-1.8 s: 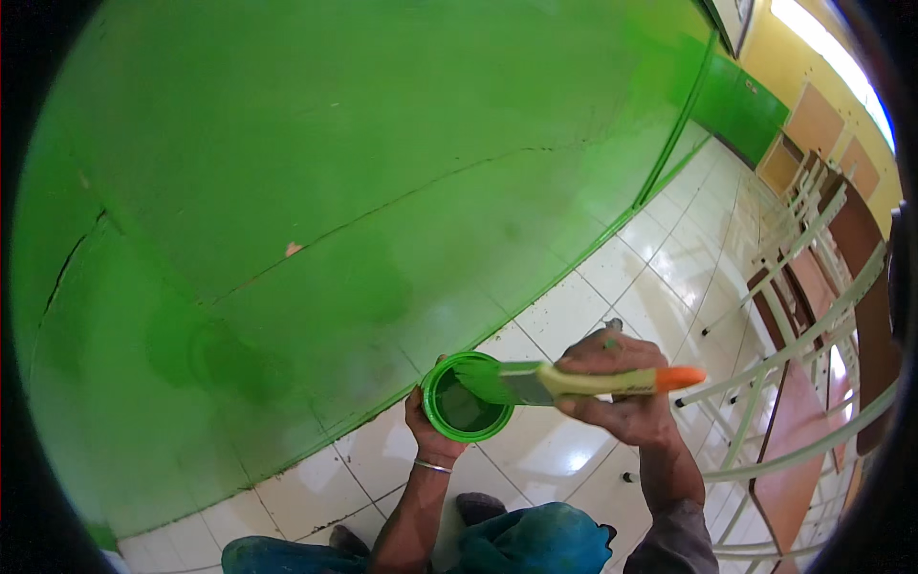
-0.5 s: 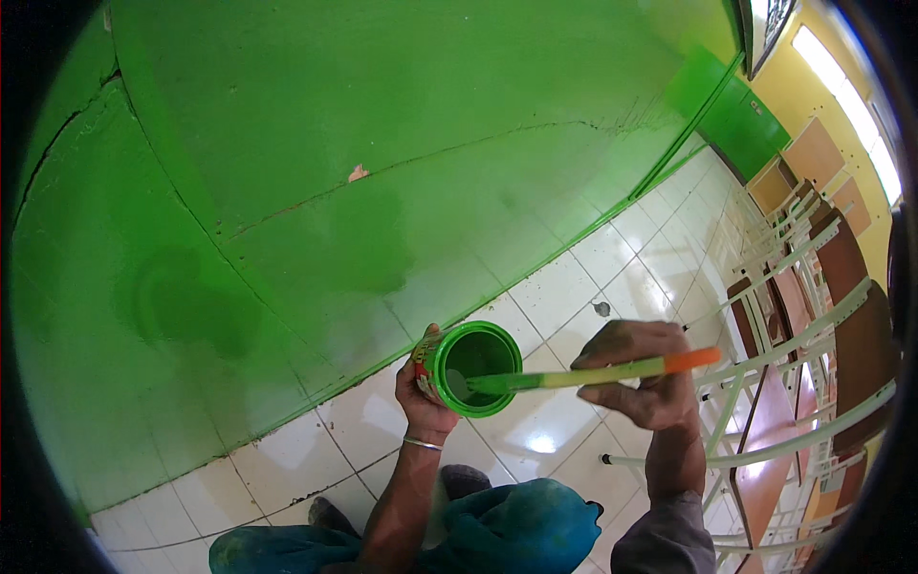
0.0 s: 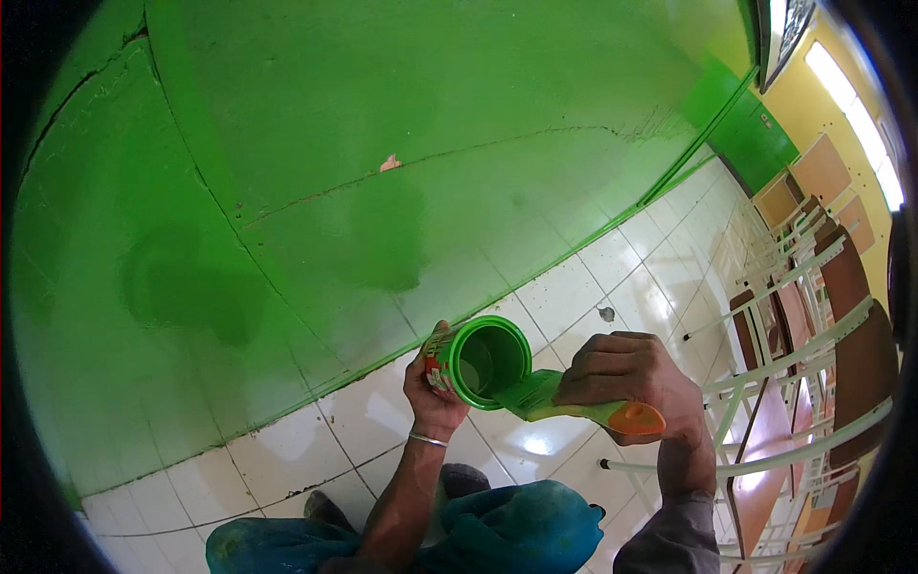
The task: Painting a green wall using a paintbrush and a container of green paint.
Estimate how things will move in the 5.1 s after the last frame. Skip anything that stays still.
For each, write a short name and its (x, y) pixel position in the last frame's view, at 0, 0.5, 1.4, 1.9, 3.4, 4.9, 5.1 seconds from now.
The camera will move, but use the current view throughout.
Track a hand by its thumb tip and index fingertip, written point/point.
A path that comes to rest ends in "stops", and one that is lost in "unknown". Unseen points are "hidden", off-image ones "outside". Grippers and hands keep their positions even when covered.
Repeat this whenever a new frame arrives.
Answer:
red can of green paint: (478, 363) (474, 355) (477, 357) (470, 357) (353, 400) (481, 386) (491, 390)
paintbrush with orange-tipped handle: (574, 406) (559, 381) (560, 379) (566, 345) (487, 332) (576, 403) (550, 404)
left hand: (419, 355)/(446, 326) (411, 356)/(436, 328) (417, 359)/(436, 328) (417, 362)/(436, 332) (354, 384)/(366, 354) (428, 369)/(461, 336) (439, 372)/(469, 340)
right hand: (590, 418)/(563, 397) (549, 400)/(543, 374) (554, 397)/(548, 376) (565, 363)/(570, 336) (474, 332)/(479, 322) (571, 411)/(561, 391) (544, 411)/(536, 394)

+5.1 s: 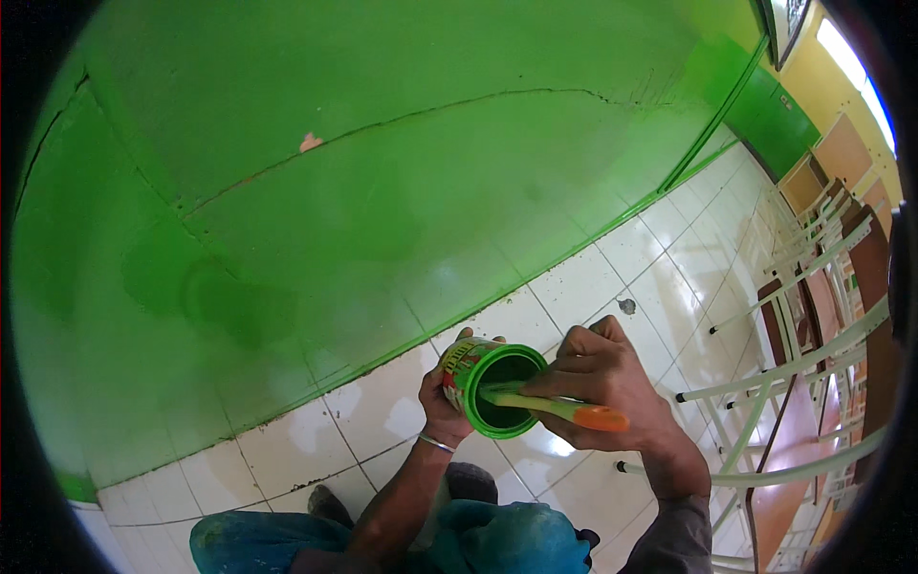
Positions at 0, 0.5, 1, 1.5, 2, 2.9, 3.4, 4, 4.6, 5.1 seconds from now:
red can of green paint: (495, 386) (496, 385) (483, 368) (446, 364) (323, 398) (271, 423) (266, 422) (262, 420) (243, 426) (246, 426)
paintbrush with orange-tipped handle: (548, 405) (516, 397) (587, 346) (558, 348) (450, 349) (454, 347) (442, 357) (410, 363) (350, 397) (462, 335)
left hand: (438, 366)/(473, 333) (440, 369)/(473, 333) (425, 357)/(458, 331) (407, 354)/(445, 334) (322, 377)/(341, 344) (279, 402)/(288, 363) (273, 403)/(283, 365) (268, 402)/(276, 364) (249, 409)/(253, 372) (250, 407)/(257, 369)
right hand: (542, 412)/(531, 393) (532, 408)/(511, 394) (579, 356)/(585, 336) (571, 354)/(560, 340) (442, 356)/(447, 344) (446, 347)/(448, 343) (437, 355)/(447, 349) (398, 365)/(402, 359) (345, 403)/(348, 388) (447, 334)/(453, 326)

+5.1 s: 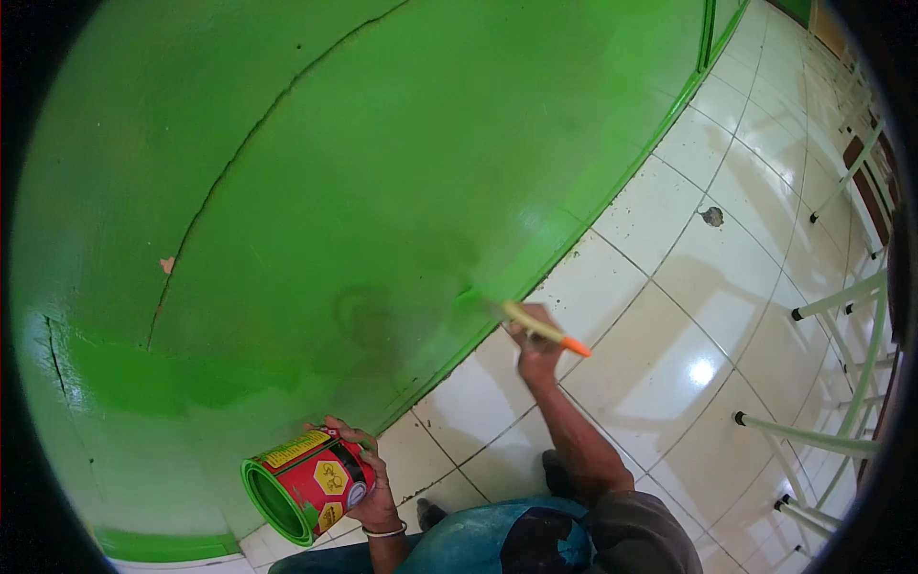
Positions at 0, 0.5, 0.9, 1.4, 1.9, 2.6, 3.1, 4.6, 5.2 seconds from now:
red can of green paint: (308, 485) (310, 483) (312, 477) (314, 473) (321, 479) (349, 472) (358, 476) (536, 400) (545, 403)
paintbrush with orange-tipped handle: (526, 320) (424, 411) (486, 349) (604, 234) (538, 306) (685, 155) (590, 290) (612, 543) (538, 466)
left hand: (309, 466)/(306, 428) (309, 465)/(308, 424) (311, 460)/(309, 420) (316, 456)/(313, 419) (322, 459)/(320, 412) (351, 438)/(350, 387) (360, 439)/(364, 389) (446, 400)/(473, 330) (457, 403)/(487, 335)
right hand: (507, 325)/(513, 312) (422, 416)/(413, 401) (471, 354)/(472, 340) (597, 238)/(604, 226) (519, 315)/(525, 300) (678, 152)/(687, 146) (573, 297)/(579, 275) (610, 534)/(562, 538) (561, 475)/(531, 459)

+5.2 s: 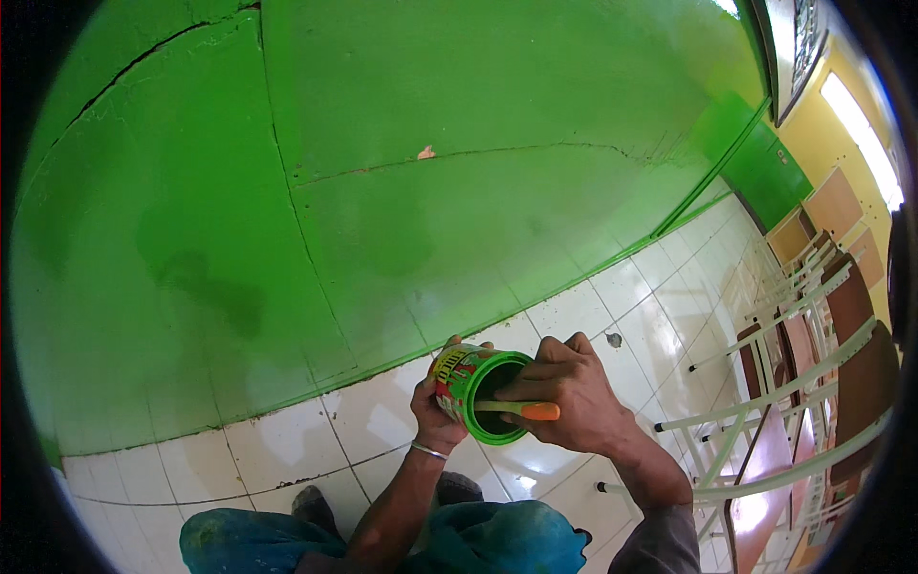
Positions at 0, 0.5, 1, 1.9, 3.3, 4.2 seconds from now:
red can of green paint: (488, 393) (486, 385) (474, 372) (365, 380) (330, 399) (297, 419)
paintbrush with orange-tipped handle: (505, 408) (576, 365) (600, 350) (611, 274) (437, 352) (485, 328)
left hand: (429, 375)/(460, 339) (422, 372)/(454, 337) (419, 364)/(450, 339) (371, 356)/(386, 331) (336, 372)/(349, 338) (302, 394)/(313, 350)
right hand: (515, 419)/(505, 399) (566, 379)/(577, 359) (614, 354)/(612, 336) (605, 272)/(613, 269) (430, 353)/(441, 338) (481, 318)/(493, 314)

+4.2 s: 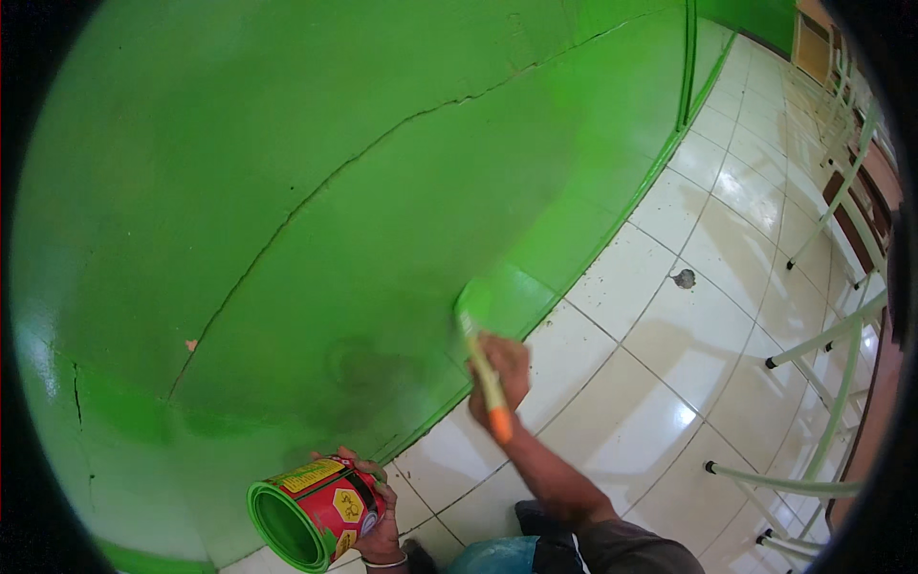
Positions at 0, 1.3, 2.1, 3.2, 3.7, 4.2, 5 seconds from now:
red can of green paint: (316, 512) (290, 533) (332, 503) (455, 412) (446, 414) (449, 394) (312, 396)
paintbrush with orange-tipped handle: (482, 364) (381, 482) (462, 384) (388, 476) (390, 454) (432, 370) outside
left hand: (315, 492)/(313, 455) (285, 516)/(281, 481) (321, 486)/(326, 454) (385, 415)/(418, 365) (377, 416)/(407, 365) (378, 401)/(405, 358) (268, 408)/(331, 352)
right hand: (473, 356)/(485, 346) (380, 485)/(369, 471) (459, 377)/(463, 369) (407, 496)/(369, 467) (418, 469)/(390, 448) (418, 407)/(434, 332) unknown

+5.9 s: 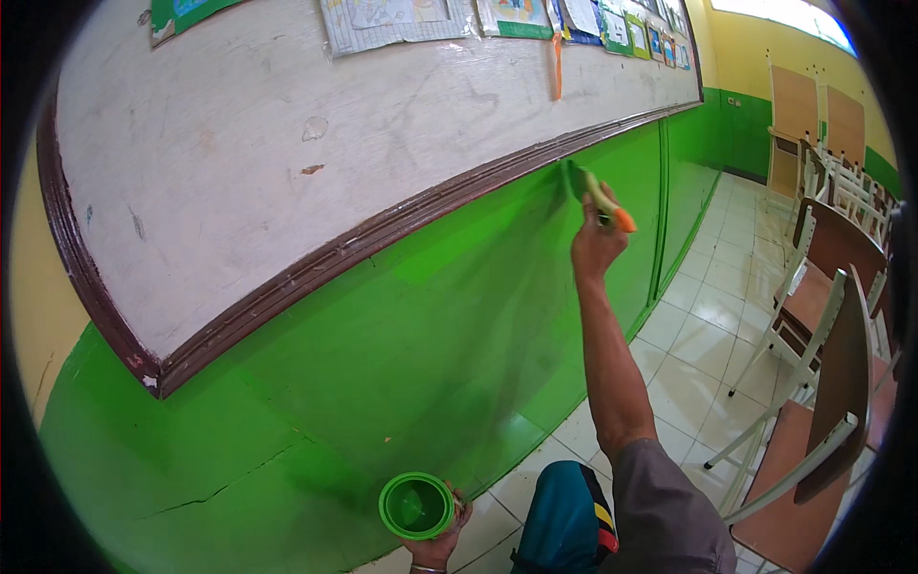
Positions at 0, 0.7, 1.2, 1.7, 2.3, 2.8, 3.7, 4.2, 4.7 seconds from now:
red can of green paint: (419, 508) (410, 512) (402, 512) (410, 525) (405, 557) (383, 559) (369, 568) stops
paintbrush with orange-tipped handle: (597, 195) (458, 278) (445, 294) (599, 184) (528, 227) (380, 327) (243, 408) (321, 355) (482, 240)
left hand: (391, 509)/(432, 486) (384, 513)/(422, 487) (376, 514)/(414, 487) (387, 527)/(418, 499) (394, 555)/(413, 528) (362, 560)/(388, 535) (355, 569)/(374, 547) stops
right hand: (592, 198)/(601, 189) (458, 280)/(454, 251) (424, 309)/(432, 284) (596, 183)/(598, 181) (520, 226)/(533, 212) (374, 320)/(376, 304) (259, 413)/(231, 394) (303, 365)/(319, 345) (474, 240)/(481, 234)

